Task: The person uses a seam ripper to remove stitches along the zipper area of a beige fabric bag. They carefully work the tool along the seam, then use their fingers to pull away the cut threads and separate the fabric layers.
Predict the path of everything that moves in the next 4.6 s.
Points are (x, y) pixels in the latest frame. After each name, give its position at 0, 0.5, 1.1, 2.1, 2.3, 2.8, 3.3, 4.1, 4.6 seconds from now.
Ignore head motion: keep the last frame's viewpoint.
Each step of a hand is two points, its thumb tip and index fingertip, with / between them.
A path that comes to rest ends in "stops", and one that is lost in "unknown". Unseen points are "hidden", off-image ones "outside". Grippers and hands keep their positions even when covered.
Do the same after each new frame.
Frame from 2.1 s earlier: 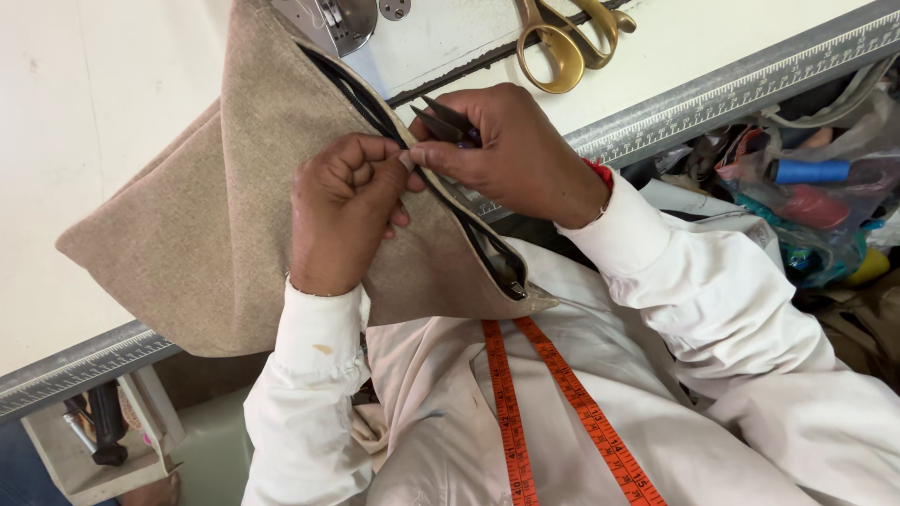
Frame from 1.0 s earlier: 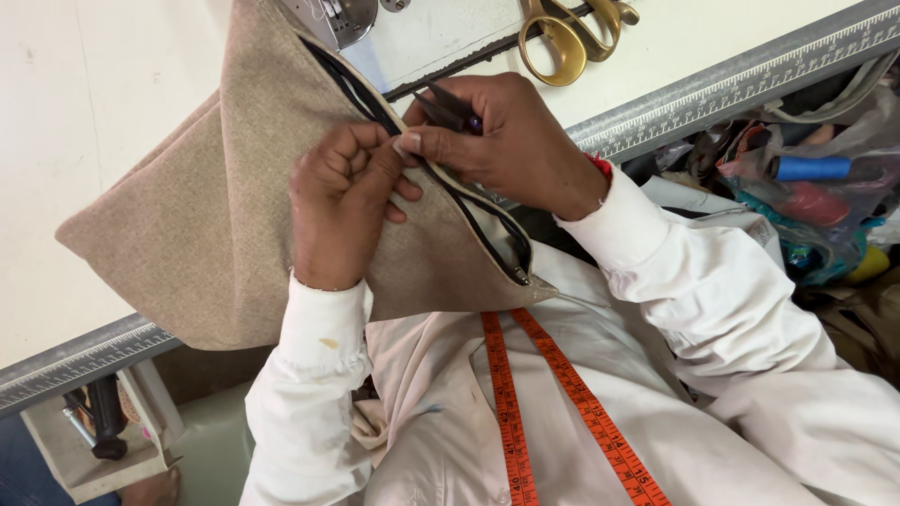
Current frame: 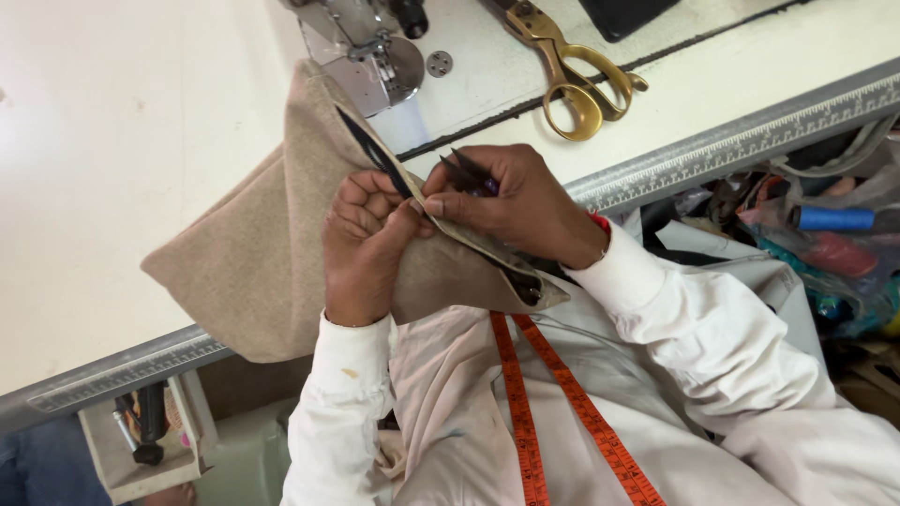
beige fabric zipper bag: (312, 236) (261, 273) (246, 289) (254, 292) (252, 287) (250, 292) (252, 291) (254, 290) (275, 276)
purple-handled thread snips: (471, 176) (398, 222) (371, 188) (369, 181) (370, 181) (369, 183) (372, 183) (379, 180) (409, 172)
left hand: (409, 203)/(401, 187) (323, 221)/(322, 193) (308, 226)/(308, 218) (313, 223)/(313, 202) (320, 216)/(313, 196) (320, 220)/(310, 201) (323, 218)/(314, 199) (331, 214)/(322, 198) (361, 198)/(352, 180)
right hand: (433, 204)/(431, 193) (353, 261)/(343, 216) (324, 220)/(319, 203) (322, 213)/(319, 201) (325, 211)/(318, 197) (322, 214)/(317, 198) (323, 213)/(321, 198) (331, 209)/(329, 198) (365, 208)/(365, 181)

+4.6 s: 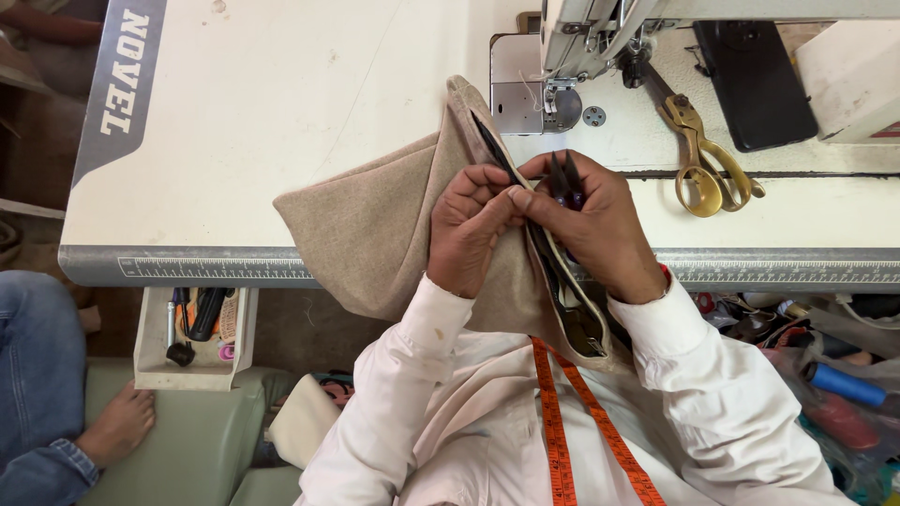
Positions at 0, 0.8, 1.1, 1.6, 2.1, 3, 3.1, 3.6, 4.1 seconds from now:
beige fabric zipper bag: (415, 225) (429, 223) (429, 223) (434, 227) (443, 215) (439, 217) (431, 211) (430, 176) (430, 194)
purple-handled thread snips: (565, 183) (593, 183) (591, 182) (595, 183) (601, 176) (585, 161) (585, 156) (569, 159) (575, 161)
left hand: (506, 191)/(503, 176) (542, 208)/(528, 185) (538, 207)/(527, 182) (547, 215)/(535, 191) (523, 195)/(524, 176) (322, 134)/(309, 109) (321, 113)/(294, 78) (509, 210)/(497, 192) (510, 241)/(491, 185)
right hand: (521, 196)/(523, 178) (553, 186)/(545, 176) (549, 190)/(547, 182) (552, 187)/(552, 186) (568, 175)/(559, 175) (560, 160)/(551, 168) (558, 157)/(553, 170) (544, 162)/(539, 168) (550, 155)/(548, 170)

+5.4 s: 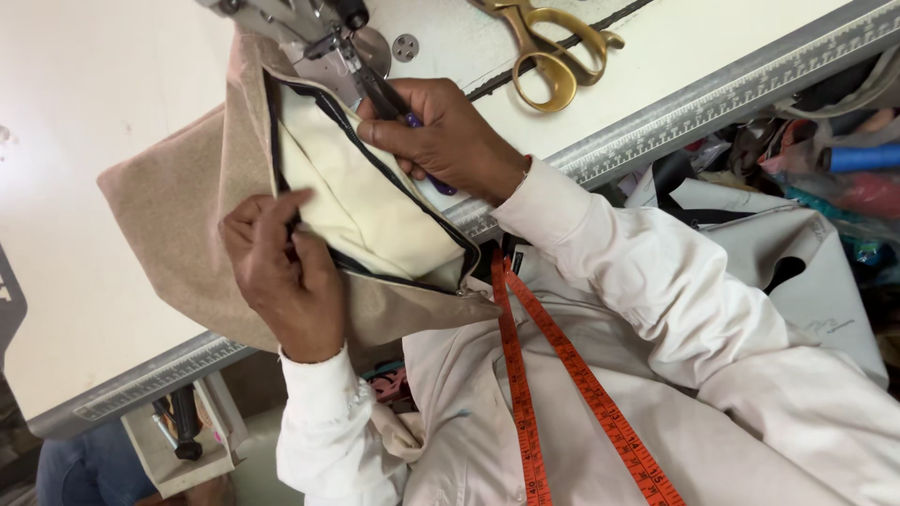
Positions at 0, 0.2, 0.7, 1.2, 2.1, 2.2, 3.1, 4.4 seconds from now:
beige fabric zipper bag: (274, 204) (266, 211) (252, 221) (243, 234) (229, 237) (225, 231) (233, 227) (234, 229)
purple-handled thread snips: (390, 104) (386, 108) (383, 124) (376, 122) (376, 158) (376, 153) (385, 144) (380, 142)
left hand: (298, 237)/(304, 201) (306, 220)/(287, 203) (359, 165)/(337, 156) (323, 166)/(335, 155) (307, 176)/(316, 164) (304, 177)/(314, 165) (337, 186)/(319, 162) (337, 191)/(307, 164)
right hand: (363, 128)/(365, 131) (359, 139)/(359, 138) (355, 157)/(358, 157) (359, 144)/(361, 156) (352, 222)/(364, 189) (353, 223)/(368, 189) (360, 179)/(364, 178) (351, 172)/(360, 168)

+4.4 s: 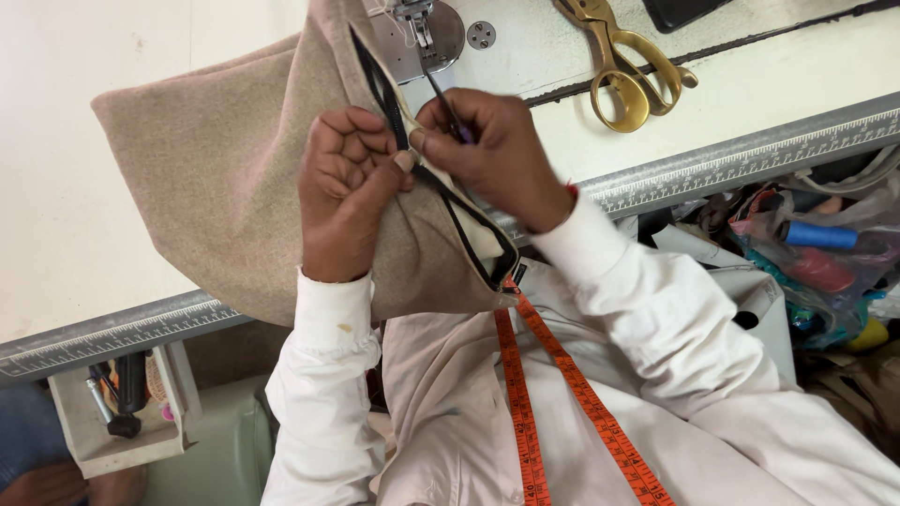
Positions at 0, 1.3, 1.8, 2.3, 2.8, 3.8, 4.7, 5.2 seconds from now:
beige fabric zipper bag: (281, 176) (281, 165) (275, 166) (272, 169) (284, 181) (259, 174) stops
purple-handled thread snips: (453, 117) (472, 132) (458, 149) (458, 139) (467, 137) (440, 178) (436, 160) (428, 144)
left hand: (400, 158)/(376, 123) (390, 152)/(378, 136) (389, 157)/(381, 132) (385, 149)/(370, 122) (411, 159)/(391, 134) (372, 171)/(346, 156) (383, 175)/(347, 161) (385, 176)/(351, 160)
right hand: (416, 141)/(423, 139) (462, 147)/(430, 152) (438, 162)/(424, 151) (419, 169)/(430, 150) (428, 159)/(444, 152) (417, 187)/(401, 182) (420, 175)/(434, 173) (419, 159)/(428, 159)

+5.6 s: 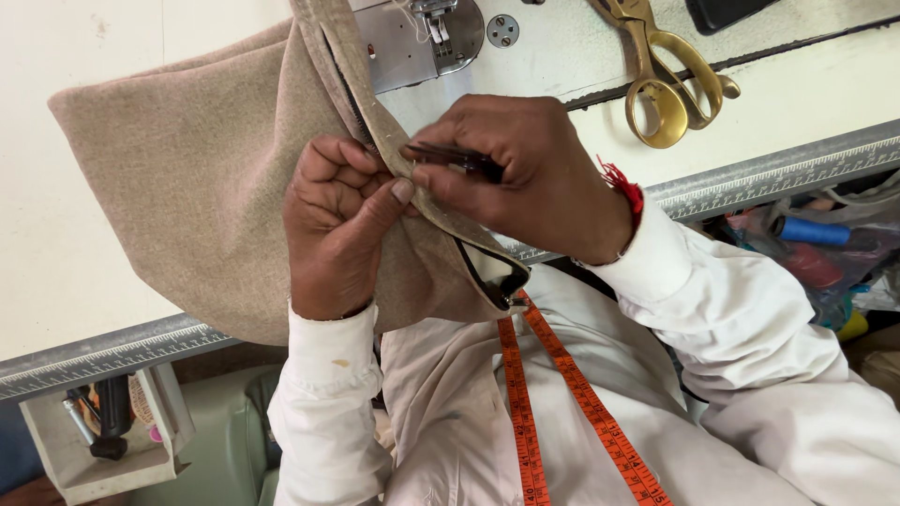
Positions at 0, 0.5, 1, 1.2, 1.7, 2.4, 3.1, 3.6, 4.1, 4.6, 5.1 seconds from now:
purple-handled thread snips: (461, 160) (473, 92) (451, 180) (450, 177) (460, 184) (448, 181) (473, 146) (482, 125) (479, 138) (488, 128) (490, 124)
left hand: (399, 183)/(366, 164) (411, 205)/(387, 160) (394, 192)/(368, 147) (391, 194)/(364, 148) (394, 194)/(367, 149) (397, 195)/(372, 151) (408, 175)/(406, 155) (403, 175)/(387, 156) (429, 187)/(390, 161) (426, 178)/(408, 161) (445, 175)/(424, 162)
right hand: (423, 184)/(417, 148) (439, 121)/(440, 95) (445, 196)/(430, 165) (446, 210)/(439, 166) (447, 217)/(439, 176) (439, 209)/(448, 186) (425, 193)/(441, 172) (443, 167)/(437, 166) (444, 166)/(446, 159) (445, 152)/(439, 151) (453, 149)/(442, 150)

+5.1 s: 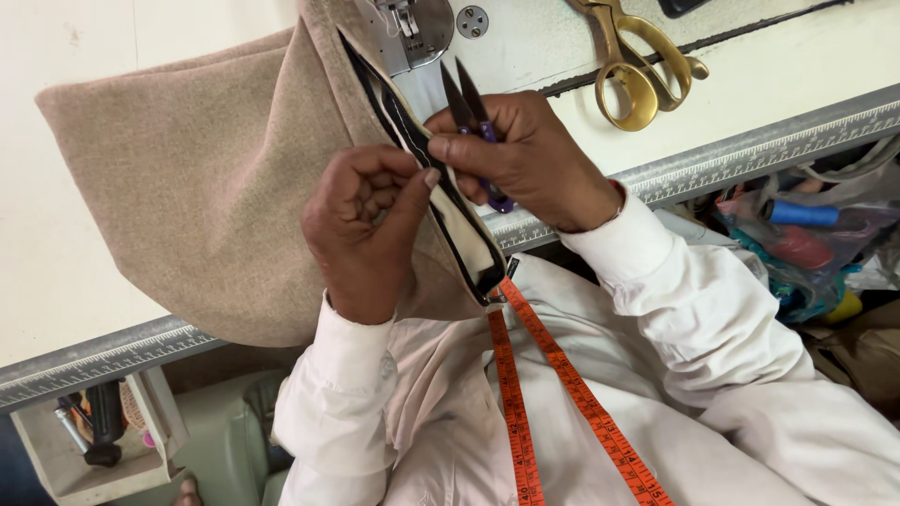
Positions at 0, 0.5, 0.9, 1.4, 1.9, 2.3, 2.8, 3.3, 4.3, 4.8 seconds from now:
beige fabric zipper bag: (260, 180) (266, 177) (282, 169) (265, 183) (271, 177) (283, 178) (280, 188) (278, 190) (330, 178) (327, 186)
purple-handled thread snips: (474, 119) (474, 122) (472, 108) (486, 132) (447, 141) (445, 142) (491, 225) (471, 211) (509, 128) (516, 128)
left hand: (430, 172)/(409, 160) (418, 162)/(415, 167) (398, 177)/(404, 186) (382, 167)/(394, 173) (428, 185)/(428, 173) (434, 198)/(435, 189) (403, 192)/(399, 197) (429, 211)/(420, 216) (454, 178)/(464, 161) (479, 180)/(470, 173)
right hand: (437, 146)/(428, 147) (433, 146)/(422, 146) (435, 132)/(430, 136) (493, 163)/(463, 124) (459, 179)/(478, 135) (456, 169)/(480, 134) (493, 258)/(508, 216) (479, 237)/(517, 215) (500, 155)/(497, 123) (481, 179)/(475, 156)

